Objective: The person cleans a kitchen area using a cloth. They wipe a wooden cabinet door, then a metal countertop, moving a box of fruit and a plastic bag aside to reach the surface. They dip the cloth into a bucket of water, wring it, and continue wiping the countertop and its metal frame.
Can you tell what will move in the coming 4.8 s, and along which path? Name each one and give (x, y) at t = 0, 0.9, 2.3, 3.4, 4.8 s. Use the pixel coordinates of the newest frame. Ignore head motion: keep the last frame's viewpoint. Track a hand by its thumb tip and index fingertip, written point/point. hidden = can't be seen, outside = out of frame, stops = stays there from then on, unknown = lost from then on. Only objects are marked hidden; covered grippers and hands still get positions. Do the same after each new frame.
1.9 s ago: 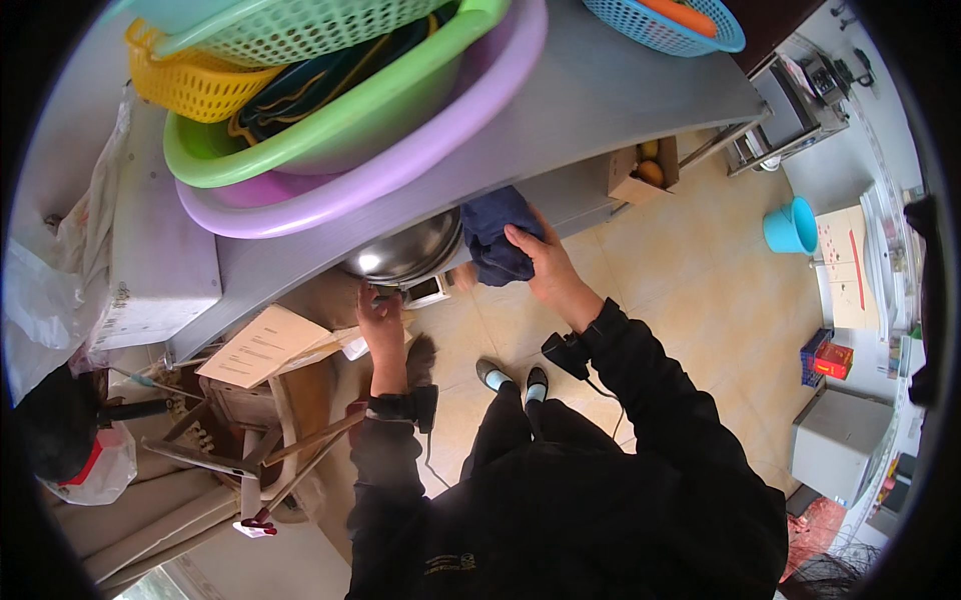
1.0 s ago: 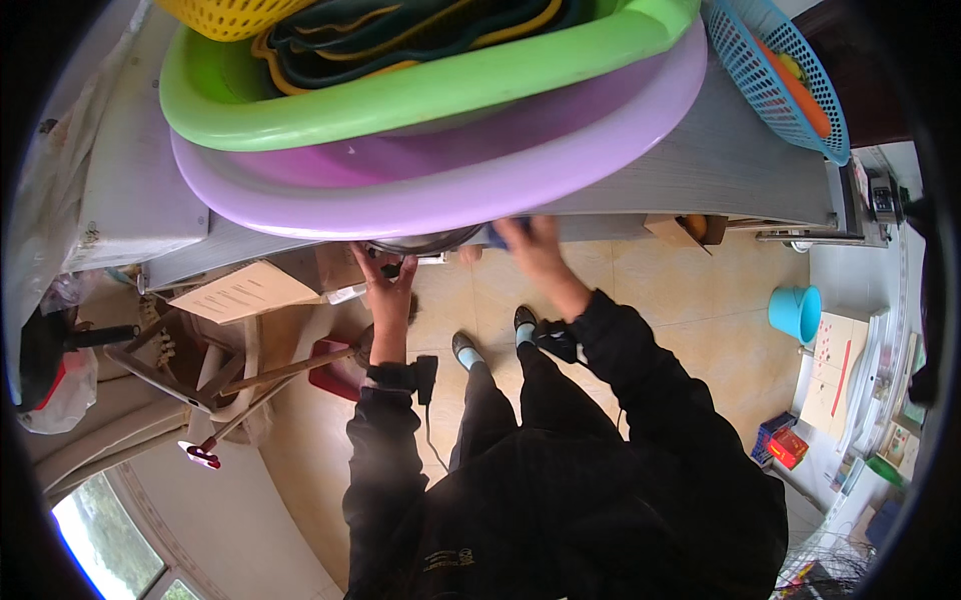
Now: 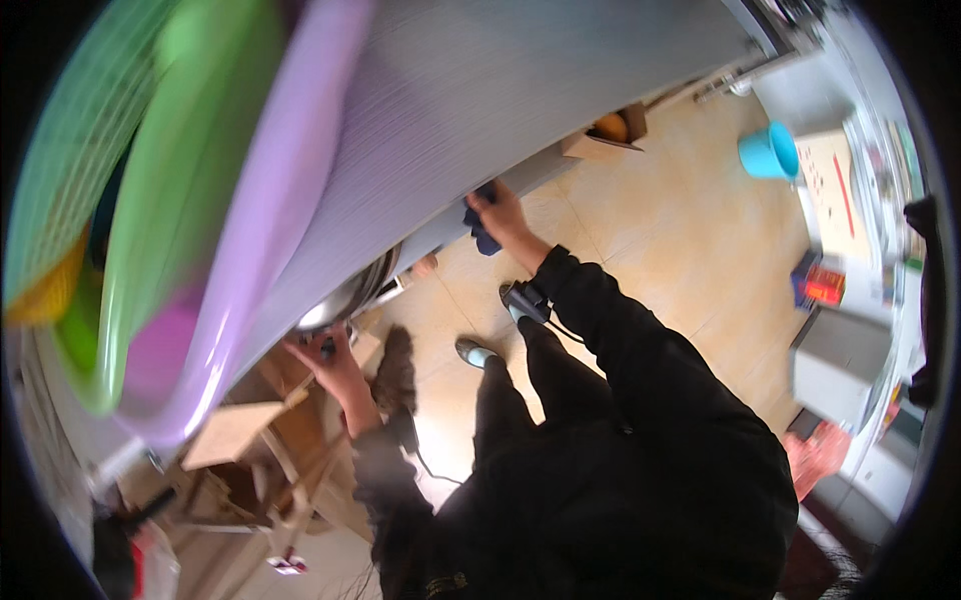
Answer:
left hand: (336, 325)/(281, 332) (434, 217)/(391, 163) (406, 235)/(345, 148) (452, 248)/(389, 169) (463, 257)/(379, 174)
right hand: (462, 194)/(473, 187) (413, 170)/(408, 158) (365, 171)/(359, 149) (486, 130)/(511, 113) (493, 142)/(503, 128)

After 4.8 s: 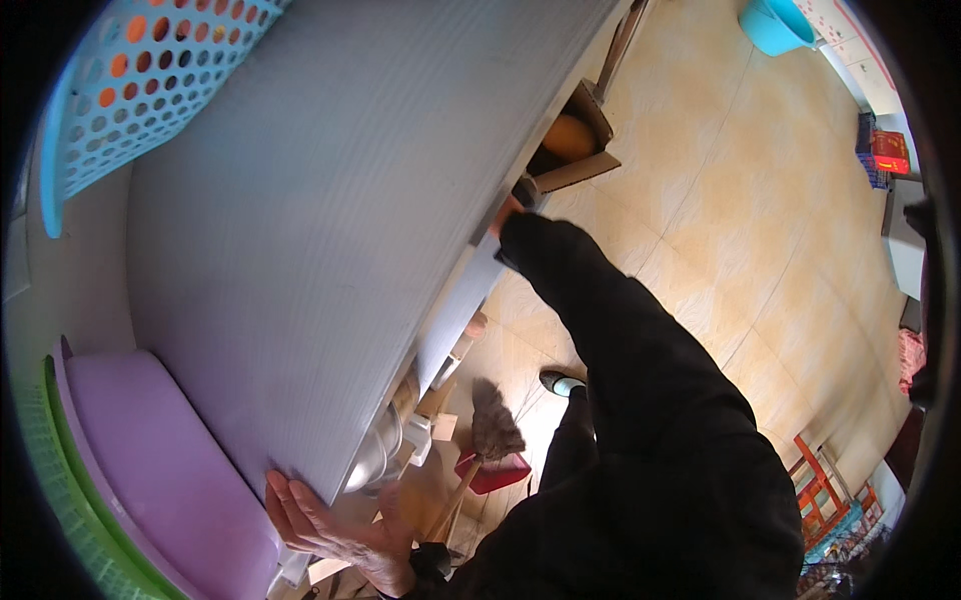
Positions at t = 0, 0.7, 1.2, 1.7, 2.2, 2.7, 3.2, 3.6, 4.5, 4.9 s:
dark blue cloth: hidden hidden (507, 280) (685, 259) (620, 177) (624, 183) (676, 133) (662, 127) (721, 307) (707, 292)
cardboard box of oranges: (572, 141) (572, 141) (572, 141) (572, 141) (572, 141) (572, 121) (600, 90) (582, 72) (563, 98) (563, 98)
clear printed plastic bag: hidden hidden hidden hidden hidden hidden hidden (405, 49) (400, 135) (373, 210)
left hand: (403, 482)/(284, 476) (402, 478)/(293, 478) (398, 473)/(299, 462) (403, 452)/(305, 436) (371, 458)/(296, 454) (483, 256)/(442, 250) (449, 167)/(382, 172) (419, 88)/(332, 106) (326, 107)/(323, 115) (289, 224)/(276, 227)
right hand: (465, 197)/(468, 174) (397, 245)/(385, 224) (519, 302)/(505, 286) (649, 214)/(675, 215) (577, 127)/(591, 128) (594, 143)/(604, 140) (637, 103)/(649, 104) (641, 106)/(656, 110) (718, 281)/(720, 282) (700, 271)/(705, 269)

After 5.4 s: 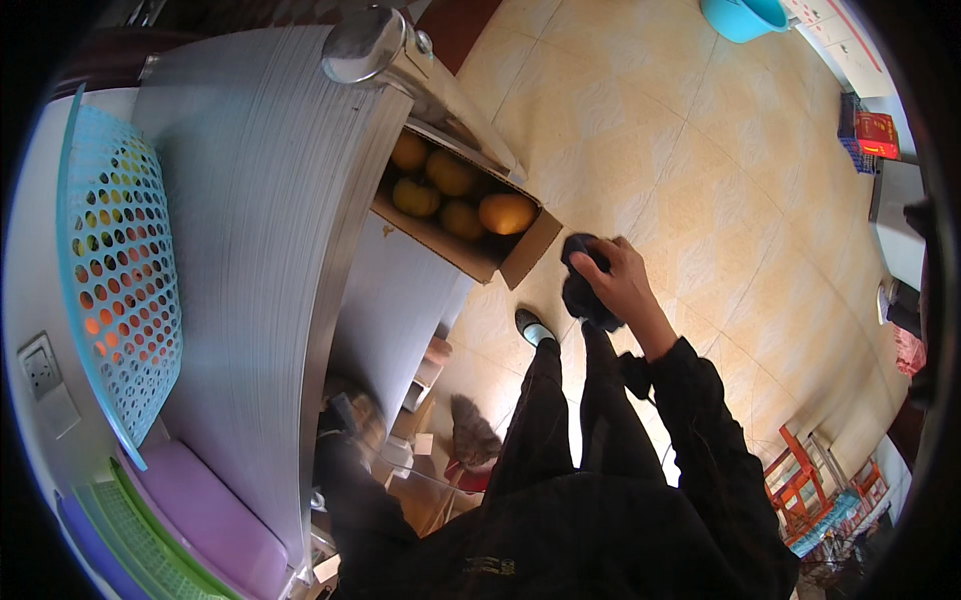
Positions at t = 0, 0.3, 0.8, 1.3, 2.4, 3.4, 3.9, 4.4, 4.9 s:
dark blue cloth: (586, 285) (565, 284) (524, 364) (485, 408) (445, 281) (658, 200) (629, 95) (553, 65) outside
cardboard box of oranges: (458, 206) (458, 203) (432, 285) (395, 367) (387, 365) (387, 365) (387, 365) hidden hidden
left hand: (269, 352)/(242, 353) (422, 238)/(378, 221) (417, 325)/(394, 284) (370, 395)/(348, 370) (345, 388)/(325, 373) (489, 274)/(441, 237) (492, 193)/(463, 183) (513, 193)/(494, 200) (521, 191)/(499, 202)
right hand: (572, 258)/(587, 242) (535, 233)/(555, 213) (509, 342)/(519, 326) (474, 419)/(465, 389) (426, 258)/(414, 250) (661, 187)/(644, 178) (644, 74)/(614, 86) (530, 35)/(520, 67) outside/(499, 17)

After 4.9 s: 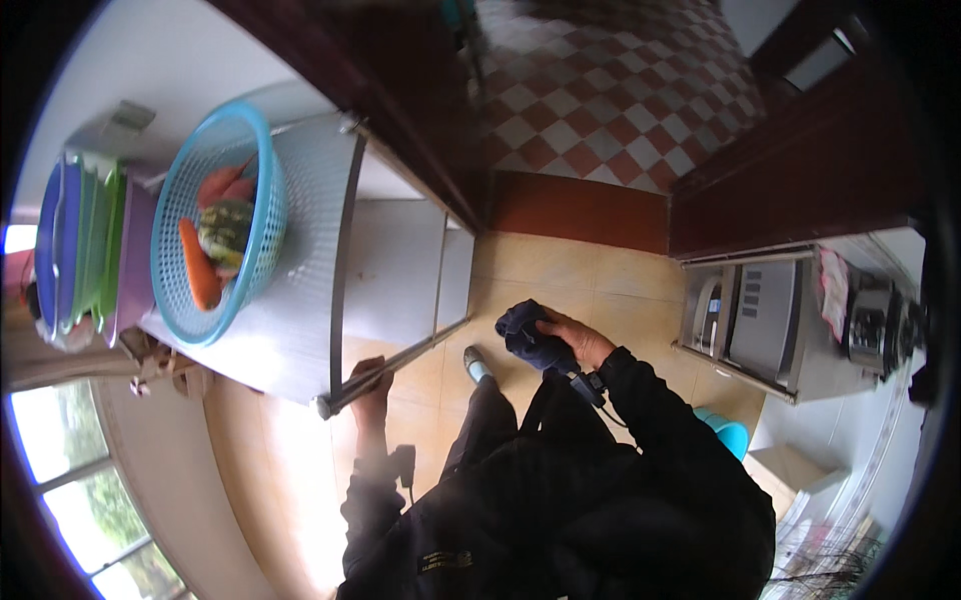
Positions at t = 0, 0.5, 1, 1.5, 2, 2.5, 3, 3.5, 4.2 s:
dark blue cloth: (532, 336) (437, 319) (419, 298) (422, 226) (431, 267) (398, 259) (409, 279) (422, 284) (420, 271)
left hand: (389, 372)/(380, 361) (397, 376)/(389, 365) (395, 390)/(387, 378) stops
right hand: (535, 322)/(516, 312) (430, 324)/(432, 299) (391, 324)/(375, 306) (389, 236)/(382, 222) (432, 284)/(426, 267) (359, 270)/(356, 264) (380, 288)/(376, 285) (393, 298)/(387, 293) (381, 286)/(381, 283)

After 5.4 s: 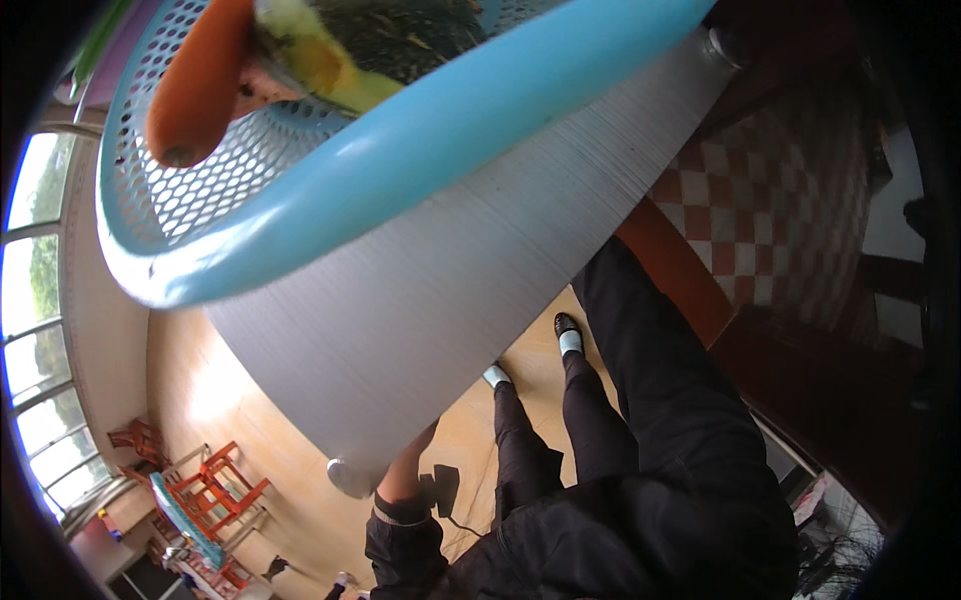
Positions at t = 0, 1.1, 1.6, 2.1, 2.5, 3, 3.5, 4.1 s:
dark blue cloth: hidden (578, 321) (587, 307) (610, 309) (724, 152) (638, 235) (667, 213) (715, 175)
left hand: (436, 391)/(430, 366) (391, 411)/(343, 390) (404, 416)/(339, 421) (423, 405)/(371, 358) (476, 338)/(456, 338) (458, 362)/(453, 341) (467, 390)/(467, 376) (476, 348)/(445, 323)
right hand: (524, 183)/(528, 176) (590, 282)/(561, 295) (586, 269)/(561, 278) (597, 297)/(607, 268) (685, 163)/(675, 120) (612, 183)/(608, 173) (597, 212)/(594, 200) (720, 183)/(727, 133)

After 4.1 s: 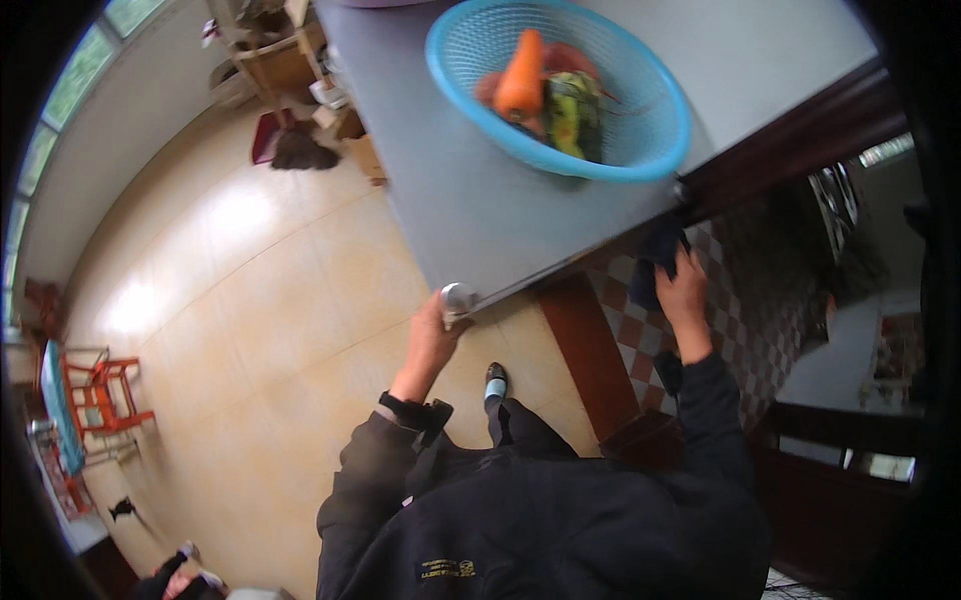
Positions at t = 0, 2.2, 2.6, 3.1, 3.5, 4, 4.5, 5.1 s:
dark blue cloth: (658, 258) (521, 455) (625, 458) (717, 388) (750, 335) (766, 275) (779, 210) (769, 156)
left hand: (470, 321)/(457, 295) (512, 470)/(533, 434) (616, 449)/(619, 428) (721, 348)/(719, 356) (753, 306)/(748, 312) (751, 249)/(746, 250) (772, 208)/(765, 210) (773, 154)/(764, 152)
right hand: (659, 263)/(672, 237) (529, 485)/(538, 446) (649, 476)/(639, 448) (737, 411)/(723, 396) (765, 347)/(752, 339) (779, 277)/(772, 272) (793, 207)/(786, 204) (773, 154)/(763, 154)

